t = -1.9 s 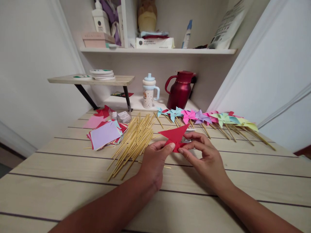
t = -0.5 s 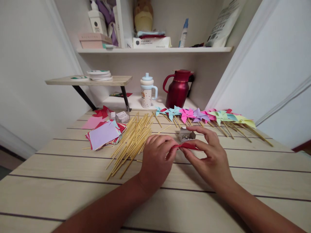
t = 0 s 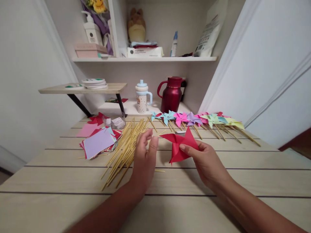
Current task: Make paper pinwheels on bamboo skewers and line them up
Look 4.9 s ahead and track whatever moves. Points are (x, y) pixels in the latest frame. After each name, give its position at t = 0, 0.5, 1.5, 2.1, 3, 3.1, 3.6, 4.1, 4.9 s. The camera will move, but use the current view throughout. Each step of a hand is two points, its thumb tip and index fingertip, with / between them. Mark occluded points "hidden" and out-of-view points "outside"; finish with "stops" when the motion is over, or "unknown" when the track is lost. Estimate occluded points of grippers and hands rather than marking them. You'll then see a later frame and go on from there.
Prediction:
red paper pinwheel: (180, 145) (175, 150) (173, 153) (173, 155) (173, 157) (173, 157) (172, 157) (171, 157) (173, 153)
left hand: (156, 136)/(154, 131) (176, 148)/(176, 155) (173, 151)/(171, 158) (173, 153)/(168, 158) (176, 158)/(169, 165) (176, 157)/(170, 165) (174, 152)/(171, 158) (171, 152)/(168, 159) (173, 149)/(173, 156)
right hand: (179, 145)/(178, 143) (174, 149)/(173, 147) (175, 147)/(170, 149) (174, 148)/(172, 152) (174, 147)/(174, 153) (174, 148)/(173, 152) (174, 148)/(173, 151) (173, 152)/(170, 151) (176, 148)/(174, 151)

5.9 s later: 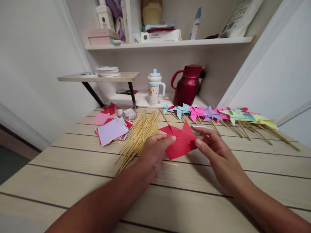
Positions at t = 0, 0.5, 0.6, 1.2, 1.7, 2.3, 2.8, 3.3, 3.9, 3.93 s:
red paper pinwheel: (180, 141) (173, 134) (174, 134) (180, 136) (184, 138) (185, 141) (184, 140) (181, 138) (191, 146) (191, 146)
left hand: (180, 137)/(176, 139) (171, 131)/(170, 131) (173, 131)/(172, 132) (180, 133)/(178, 136) (186, 139)/(184, 142) (187, 141)/(182, 146) (187, 141)/(186, 144) (181, 138)/(184, 141) (186, 145)/(189, 150) (186, 145)/(189, 150)
right hand: (197, 139)/(194, 130) (188, 154)/(185, 138) (186, 156)/(183, 142) (191, 153)/(186, 150) (195, 146)/(193, 149) (197, 145)/(196, 150) (196, 146)/(196, 150) (199, 142)/(203, 126) (195, 147)/(192, 148) (196, 147)/(192, 148)

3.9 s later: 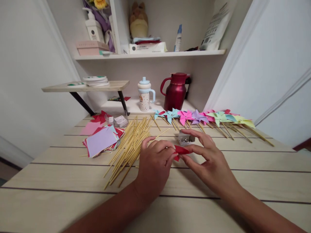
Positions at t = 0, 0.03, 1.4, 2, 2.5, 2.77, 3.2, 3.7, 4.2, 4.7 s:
red paper pinwheel: (179, 151) (179, 152) (177, 147) (170, 146) (160, 142) (163, 144) (166, 144) (169, 144) (172, 146) (172, 148)
left hand: (174, 151)/(178, 156) (174, 151)/(178, 156) (180, 149)/(178, 149) (171, 143)/(169, 145) (162, 137)/(160, 140) (164, 139)/(163, 143) (167, 141)/(167, 144) (170, 144)/(170, 147) (173, 147)/(172, 144) (174, 149)/(173, 146)
right hand: (183, 152)/(180, 153) (183, 152)/(180, 153) (177, 150)/(174, 147) (180, 144)/(175, 139) (179, 156)/(176, 141) (176, 162)/(169, 153) (178, 157)/(175, 157) (180, 152)/(179, 156) stops

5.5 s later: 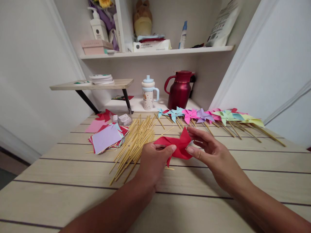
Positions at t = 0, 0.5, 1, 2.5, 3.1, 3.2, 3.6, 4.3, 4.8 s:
red paper pinwheel: (177, 146) (180, 148) (181, 148) (182, 147) (181, 148) (181, 148) (181, 148) (177, 148) (157, 133)
left hand: (177, 145)/(176, 147) (181, 149)/(180, 150) (184, 149)/(181, 150) (184, 151)/(180, 154) (182, 150)/(179, 152) (182, 150)/(179, 153) (182, 150)/(178, 155) (176, 148)/(172, 149) (159, 134)/(154, 135)
right hand: (187, 147)/(187, 129) (182, 152)/(179, 148) (183, 150)/(181, 150) (183, 149)/(180, 145) (183, 149)/(180, 146) (182, 150)/(180, 147) (182, 151)/(179, 147) (192, 139)/(186, 146) (215, 126)/(210, 129)

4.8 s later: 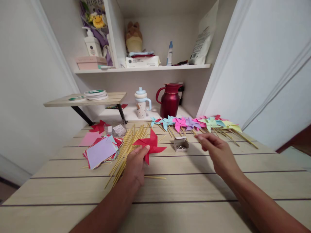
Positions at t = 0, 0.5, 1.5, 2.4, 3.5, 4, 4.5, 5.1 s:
red paper pinwheel: (150, 146) (152, 146) (153, 147) (155, 147) stops
left hand: (152, 146)/(148, 148) (153, 147)/(150, 150) (153, 148)/(152, 149) (156, 149)/(154, 150) stops
right hand: (198, 137)/(195, 139) (185, 142)/(184, 145) (182, 141)/(184, 147) (185, 141)/(185, 146) (183, 140)/(184, 145) (171, 162)/(172, 167) (180, 146)/(179, 150) (187, 150)/(190, 152)

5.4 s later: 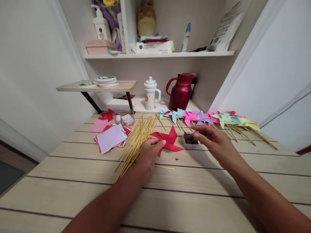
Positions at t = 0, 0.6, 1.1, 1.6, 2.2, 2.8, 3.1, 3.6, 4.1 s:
red paper pinwheel: (167, 141) (176, 145) (177, 147) (179, 148) (181, 144) (180, 145) (181, 145) (175, 143) (165, 138)
left hand: (168, 141)/(165, 142) (174, 146)/(171, 151) (176, 148)/(170, 154) (178, 149)/(173, 153) (181, 147)/(177, 147) (179, 148)/(177, 148) (180, 147)/(178, 149) (175, 145)/(173, 146) (165, 139)/(162, 140)
right hand: (194, 134)/(192, 128) (179, 147)/(178, 138) (178, 148)/(179, 149) (179, 147)/(182, 150) (182, 144)/(184, 147) (181, 144)/(180, 143) (181, 144)/(183, 145) (179, 143)/(179, 143) (184, 139)/(185, 144)

